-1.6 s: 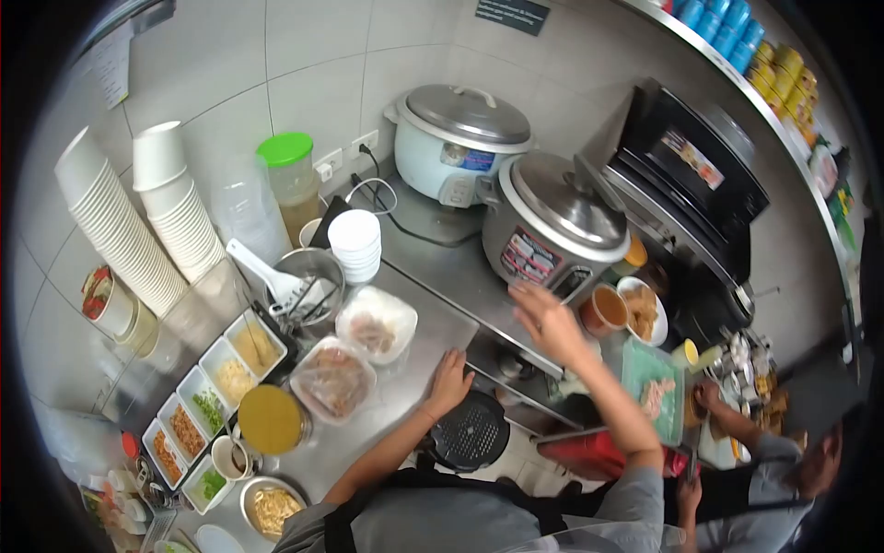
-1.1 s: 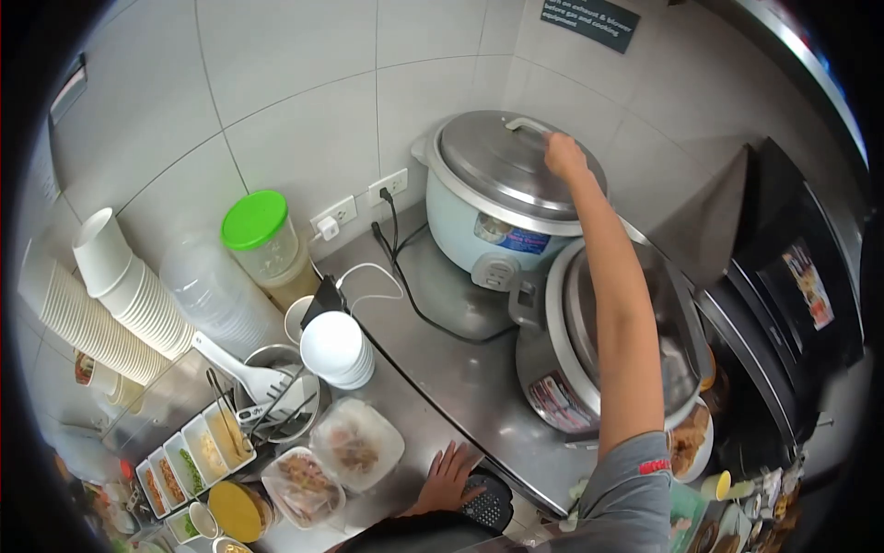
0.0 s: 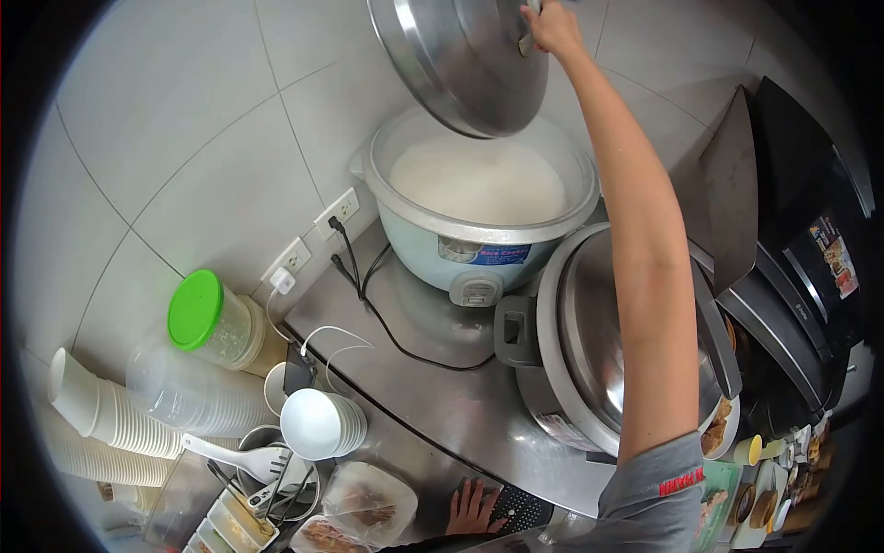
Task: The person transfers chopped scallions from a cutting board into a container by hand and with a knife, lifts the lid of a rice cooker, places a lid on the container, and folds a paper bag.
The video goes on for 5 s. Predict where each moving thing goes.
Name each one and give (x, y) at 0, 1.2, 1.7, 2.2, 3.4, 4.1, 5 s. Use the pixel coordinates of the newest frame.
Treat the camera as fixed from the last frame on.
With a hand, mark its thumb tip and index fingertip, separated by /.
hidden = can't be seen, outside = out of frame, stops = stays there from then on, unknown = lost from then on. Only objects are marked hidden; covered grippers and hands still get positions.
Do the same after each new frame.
steel rice cooker lid: (463, 55) (475, 152) (454, 184) stops
left hand: (507, 520)/(497, 492) (498, 506)/(496, 489) (504, 500)/(498, 486) outside unknown
right hand: (524, 11)/(541, 20) (493, 108)/(494, 107) (165, 373)/(111, 419) unknown

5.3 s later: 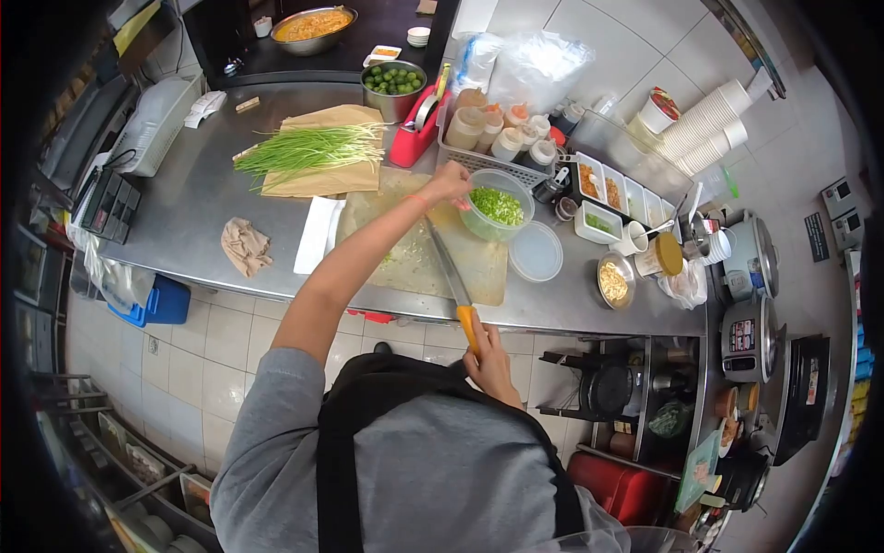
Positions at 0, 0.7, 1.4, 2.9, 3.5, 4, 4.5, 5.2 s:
orange-handled knife: (457, 292) (446, 249) (469, 292) (461, 283) (432, 308) (415, 294) (428, 306) (423, 308)
clear round container of chopped scallions: (496, 206) (469, 210) stops
left hand: (471, 188)/(470, 189) (403, 285)/(370, 224) (412, 214)/(421, 200) (405, 212)/(413, 177) (418, 251)/(419, 201) (397, 270)/(396, 209) (395, 219)/(403, 214) (383, 254)/(392, 216)
right hand: (471, 352)/(476, 313) (462, 304)/(464, 265) (481, 349)/(488, 311) (477, 336)/(481, 299) (420, 365)/(437, 333) (409, 347)/(426, 315) (415, 360)/(437, 329) (428, 352)/(437, 322)

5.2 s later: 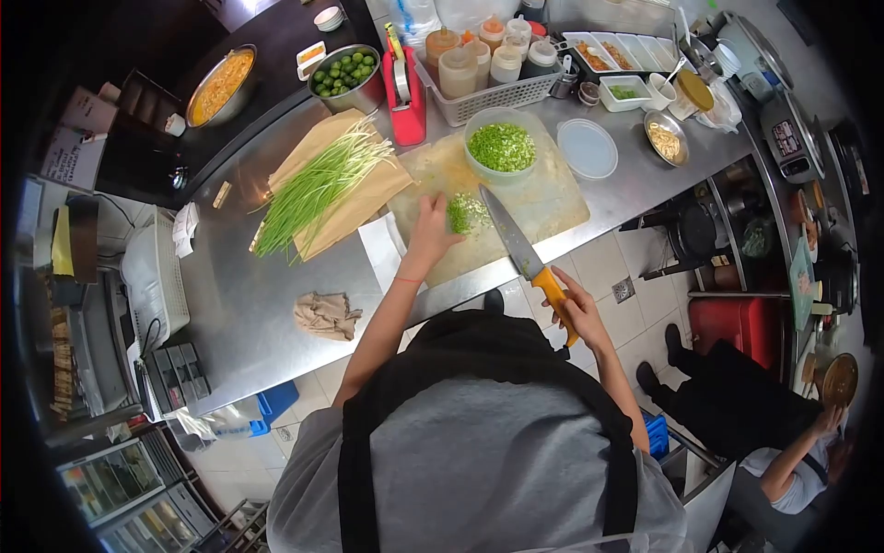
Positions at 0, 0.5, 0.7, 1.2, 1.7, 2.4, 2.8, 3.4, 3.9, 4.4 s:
orange-handled knife: (532, 267) (510, 260) (508, 260) (552, 205) (555, 184) (535, 135) (522, 128) (545, 154) (547, 275) (532, 225)
small pile of chopped scallions: (463, 214) (460, 209) (456, 208) (507, 145) hidden hidden hidden hidden hidden hidden
left hand: (461, 238)/(444, 198) (463, 218)/(454, 195) (458, 217)/(451, 200) (492, 155)/(491, 136) (496, 148)/(514, 125) (493, 137)/(517, 109) (498, 156)/(519, 126) (496, 158)/(501, 149) (454, 227)/(445, 192) (454, 252)/(429, 198)
right hand: (560, 304)/(552, 272) (532, 281)/(528, 258) (532, 280)/(526, 257) (576, 240)/(575, 210) (575, 215)/(577, 189) (551, 172)/(556, 145) (537, 166)/(543, 138) (563, 189)/(563, 165) (575, 295)/(568, 278) (558, 237)/(547, 223)

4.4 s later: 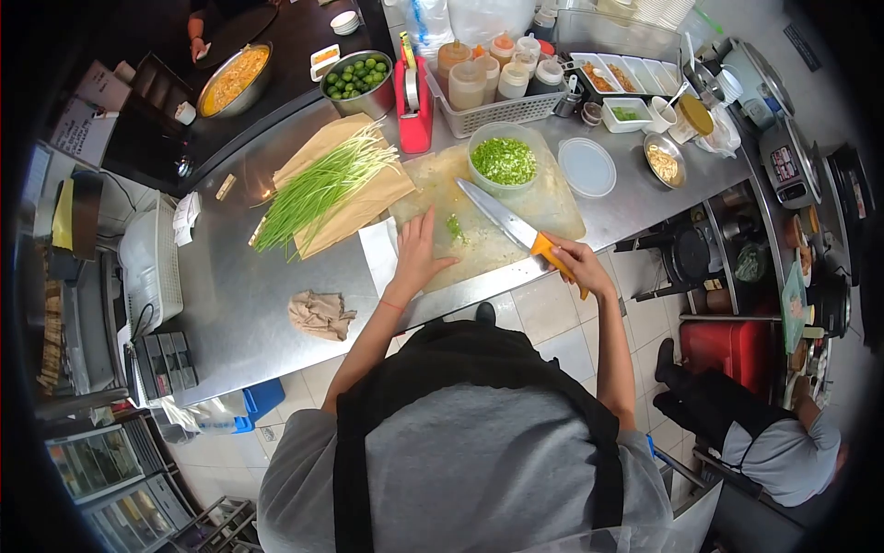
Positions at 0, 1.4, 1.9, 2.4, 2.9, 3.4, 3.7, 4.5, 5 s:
orange-handled knife: (529, 238) (540, 248) (561, 208) (560, 204) (561, 230) (500, 238) (495, 243) (564, 224) (567, 230)
left hand: (451, 259)/(431, 205) (472, 196)/(467, 184) (504, 150)/(509, 140) (506, 164)/(516, 148) (454, 167)/(456, 161) (424, 187)/(429, 177) (428, 186)/(429, 180) (497, 160)/(506, 141) (493, 156)/(506, 137)
right hand: (554, 250)/(543, 237) (569, 266)/(558, 247) (585, 233)/(584, 211) (582, 230)/(581, 208) (585, 255)/(579, 235) (527, 254)/(518, 239) (521, 257)/(510, 244) (588, 253)/(582, 233) (592, 258)/(586, 237)

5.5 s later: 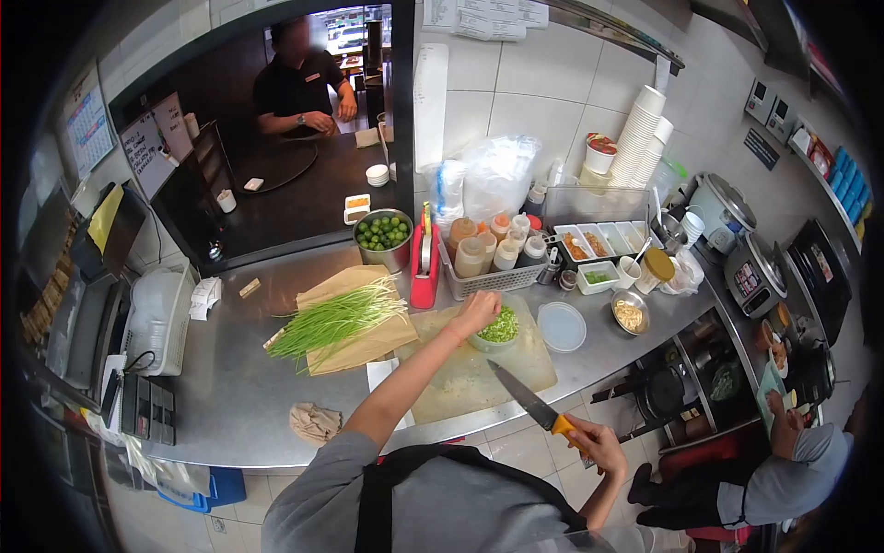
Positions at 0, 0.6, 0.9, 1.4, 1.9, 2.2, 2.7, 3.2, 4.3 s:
orange-handled knife: (544, 413) (490, 383) (476, 371) (491, 356) stops
clear round container of chopped scallions: (495, 325) (495, 323) (493, 321) (493, 321) (493, 321) (493, 321) (493, 321) (500, 315) (552, 314)
folded white paper towel: (383, 377) (383, 377) (383, 377) (383, 377) (553, 327) (556, 329) (555, 327) (560, 327) (569, 348)
left hand: (496, 315)/(494, 310) (502, 322)/(508, 315) (447, 332)/(453, 312) (381, 391)/(372, 390) (436, 390)/(430, 367) (424, 390)/(423, 378) (458, 372)/(458, 354) (489, 340)/(483, 327) (380, 346)/(368, 288)
right hand: (570, 434)/(567, 415) (508, 400)/(502, 378) (500, 387)/(489, 366) (454, 395)/(459, 360) (554, 332)/(566, 313) (539, 317)/(551, 304) (547, 332)/(555, 322) (546, 336)/(554, 320) (551, 354)/(550, 343)

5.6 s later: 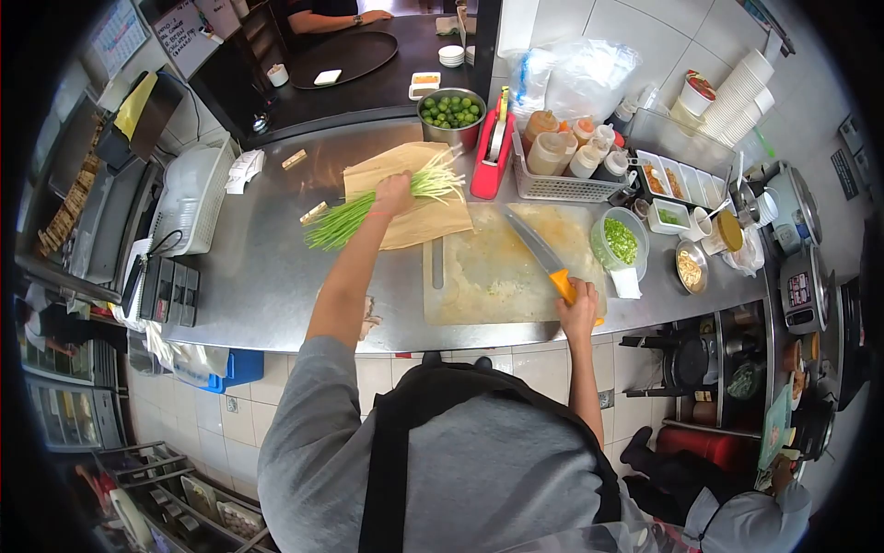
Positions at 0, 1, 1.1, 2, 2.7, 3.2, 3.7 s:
bunch of whole scallions: (383, 203) (462, 279) stops
brown paper bag: (407, 198) (407, 198) (407, 198) (397, 193) (317, 202) (278, 429) (284, 534)
left hand: (407, 193)/(406, 181) (443, 181)/(441, 179) (440, 180)/(437, 180) (431, 238)/(431, 225) (229, 231)/(234, 230) (278, 520)/(269, 530) (407, 498)/(397, 499)
right hand: (563, 301)/(571, 280) (554, 288)/(561, 264) (565, 294)/(572, 270) (550, 270)/(553, 248) (413, 228)/(421, 186) (255, 413)/(254, 398) outside/(270, 551)

